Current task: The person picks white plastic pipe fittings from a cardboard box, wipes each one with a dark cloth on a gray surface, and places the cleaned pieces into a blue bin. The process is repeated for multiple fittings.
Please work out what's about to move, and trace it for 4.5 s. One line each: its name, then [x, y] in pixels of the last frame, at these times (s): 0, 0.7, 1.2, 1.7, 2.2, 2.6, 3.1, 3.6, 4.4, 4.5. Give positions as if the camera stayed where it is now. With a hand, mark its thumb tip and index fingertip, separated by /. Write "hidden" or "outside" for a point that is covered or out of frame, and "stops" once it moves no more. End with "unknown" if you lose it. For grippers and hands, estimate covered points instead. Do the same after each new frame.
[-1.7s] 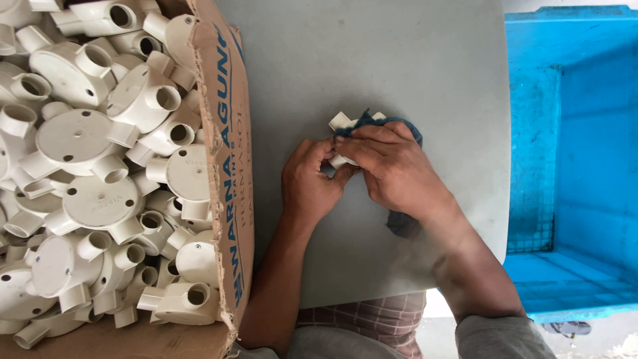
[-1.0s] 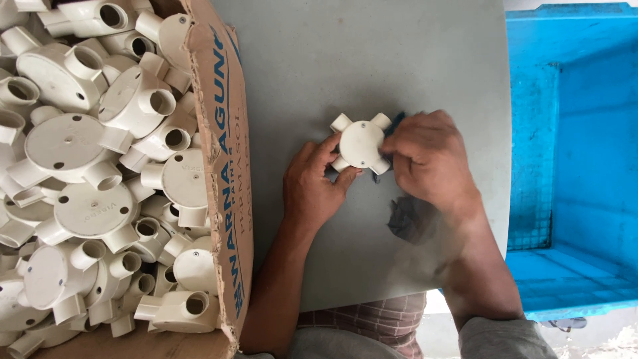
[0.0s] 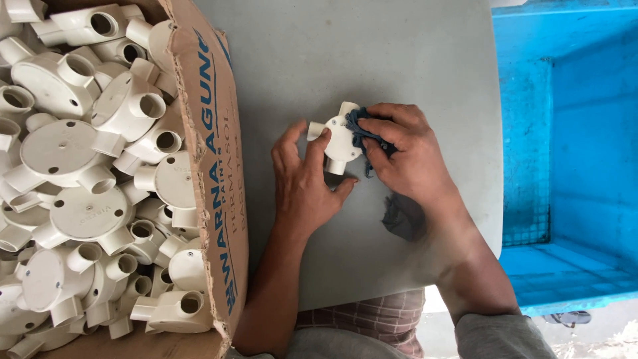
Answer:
white four-way pipe fitting: [341, 139] [336, 139] [338, 137] [333, 134] [326, 127] [347, 143] [551, 109] [538, 80] [475, 91] [472, 92]
dark blue cloth: [384, 165] [367, 167] [389, 172] [378, 167] [392, 181] [405, 191] stops
left hand: [352, 183]/[328, 131] [350, 174]/[329, 121] [356, 171]/[328, 120] [359, 164]/[322, 121] [355, 165]/[307, 118] [368, 186]/[322, 131] [527, 179]/[534, 93] [531, 93]/[551, 39] [475, 95]/[466, 90] [466, 94]/[459, 85]
right hand: [370, 137]/[362, 121] [352, 166]/[343, 153] [365, 149]/[370, 144] [350, 153]/[348, 145] [363, 148]/[361, 139] [372, 162]/[370, 125] [562, 135]/[594, 111] [531, 108]/[550, 97] [469, 107]/[476, 106] [466, 109]/[473, 109]

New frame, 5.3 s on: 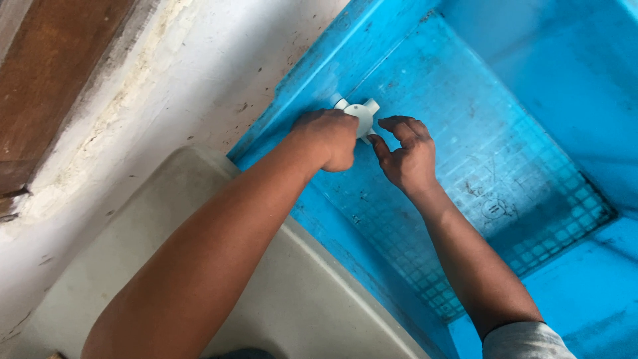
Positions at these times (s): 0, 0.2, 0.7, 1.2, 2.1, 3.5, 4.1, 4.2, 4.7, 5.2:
white four-way pipe fitting: [358, 120] [357, 122] [344, 137] stops
dark blue cloth: [239, 354] [239, 354] [239, 354] [239, 354] [239, 354] [239, 354] [279, 356] [267, 351] [256, 345] [245, 343]
left hand: [340, 144]/[345, 135] [337, 145]/[338, 143] [361, 138]/[359, 139] outside outside outside outside outside outside outside/[134, 355]
right hand: [374, 135]/[380, 124] [374, 138]/[380, 126] [376, 137]/[382, 126] outside outside outside outside outside outside outside

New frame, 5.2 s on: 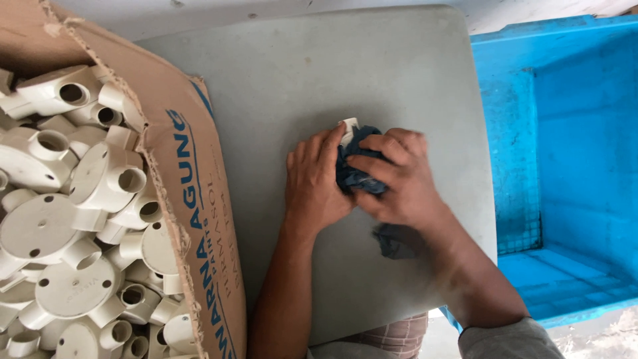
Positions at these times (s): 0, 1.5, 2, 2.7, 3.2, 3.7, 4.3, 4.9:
dark blue cloth: [369, 179] [374, 191] [387, 191] [376, 186] [387, 179] [371, 181] [380, 184] [379, 175]
right hand: [352, 188]/[349, 161] [347, 175]/[343, 161] [376, 159]/[377, 143] [353, 184]/[349, 162] [365, 155]/[360, 135] [343, 181]/[335, 159] [354, 170]/[349, 146] [353, 167]/[353, 136]

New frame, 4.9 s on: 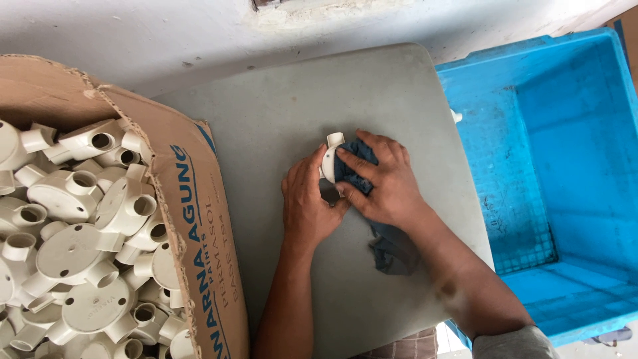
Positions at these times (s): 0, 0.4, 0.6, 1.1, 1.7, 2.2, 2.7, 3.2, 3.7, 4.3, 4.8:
white four-way pipe fitting: [336, 164] [336, 162] [337, 161] [340, 165] [343, 169] [344, 170] [339, 166] [339, 171] [344, 177] [343, 174] [336, 172]
dark blue cloth: [371, 194] [375, 202] [368, 205] [378, 208] [390, 222] [389, 220] [383, 220] [383, 233] [387, 227] [380, 217] [371, 216]
left hand: [347, 198]/[324, 147] [347, 197]/[326, 145] [345, 197]/[327, 147] [350, 199]/[331, 150] [352, 204]/[331, 150] [353, 205]/[330, 150] [356, 205]/[324, 149] [349, 204]/[330, 153] [345, 215]/[331, 157] [358, 207]/[330, 164] [343, 204]/[317, 146]
right hand: [339, 186]/[336, 158] [342, 180]/[339, 150] [336, 192]/[325, 179] [338, 186]/[335, 157] [362, 175]/[355, 168] [357, 166]/[353, 149] [354, 183]/[348, 162] [341, 193]/[339, 183] [364, 163]/[354, 156] [357, 174]/[356, 162] [335, 197]/[330, 191]

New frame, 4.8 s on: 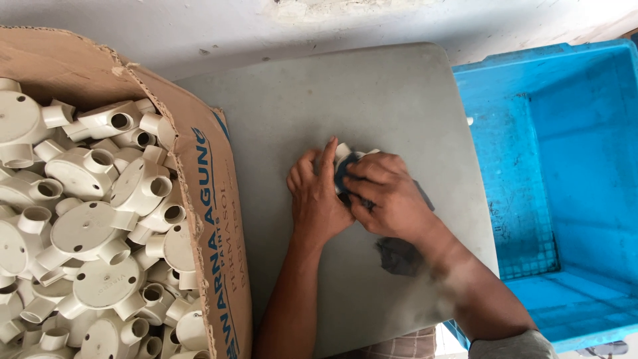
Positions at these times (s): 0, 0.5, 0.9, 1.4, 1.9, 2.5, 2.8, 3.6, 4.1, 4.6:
dark blue cloth: [384, 214] [397, 221] [388, 228] [394, 222] [396, 223] [387, 214] [401, 218] [387, 210] stops
left hand: [355, 202]/[333, 142] [364, 210]/[346, 157] [365, 200]/[340, 152] [366, 192]/[334, 161] [374, 206]/[338, 157] [371, 206]/[342, 152] [371, 196]/[339, 150] [351, 183]/[344, 152] [355, 197]/[338, 155] [364, 203]/[342, 155]
right hand: [348, 194]/[344, 187] [378, 161]/[369, 147] [359, 195]/[348, 186] [371, 169]/[362, 160] [373, 165]/[366, 157] [365, 195]/[364, 195] [383, 157]/[381, 151] [375, 173]/[362, 161] [361, 190]/[354, 183] [360, 187]/[352, 176]

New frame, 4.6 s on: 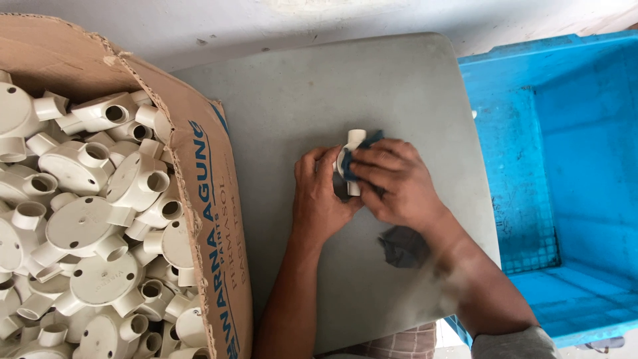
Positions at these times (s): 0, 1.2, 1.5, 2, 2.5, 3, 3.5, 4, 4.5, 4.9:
white four-way pipe fitting: [351, 163] [348, 163] [346, 164] [349, 157] [347, 152] [343, 146] stops
dark blue cloth: [384, 204] [401, 208] [401, 210] [402, 213] [402, 218] [395, 213] [398, 216] [402, 217] [396, 215] [395, 208]
left hand: [364, 196]/[342, 147] [360, 193]/[344, 153] [353, 184]/[342, 153] [376, 190]/[346, 148] [374, 183]/[338, 144] [349, 172]/[340, 144] [347, 177]/[340, 159] [352, 180]/[345, 147] [344, 175]/[338, 147] [350, 171]/[333, 143]
right hand: [360, 179]/[352, 168] [372, 174]/[374, 165] [374, 188]/[375, 179] [377, 148]/[379, 138] [371, 163]/[375, 162] [360, 169]/[365, 166] [366, 182]/[366, 182] [370, 166]/[369, 150] [368, 183]/[360, 182] [375, 153]/[371, 148]

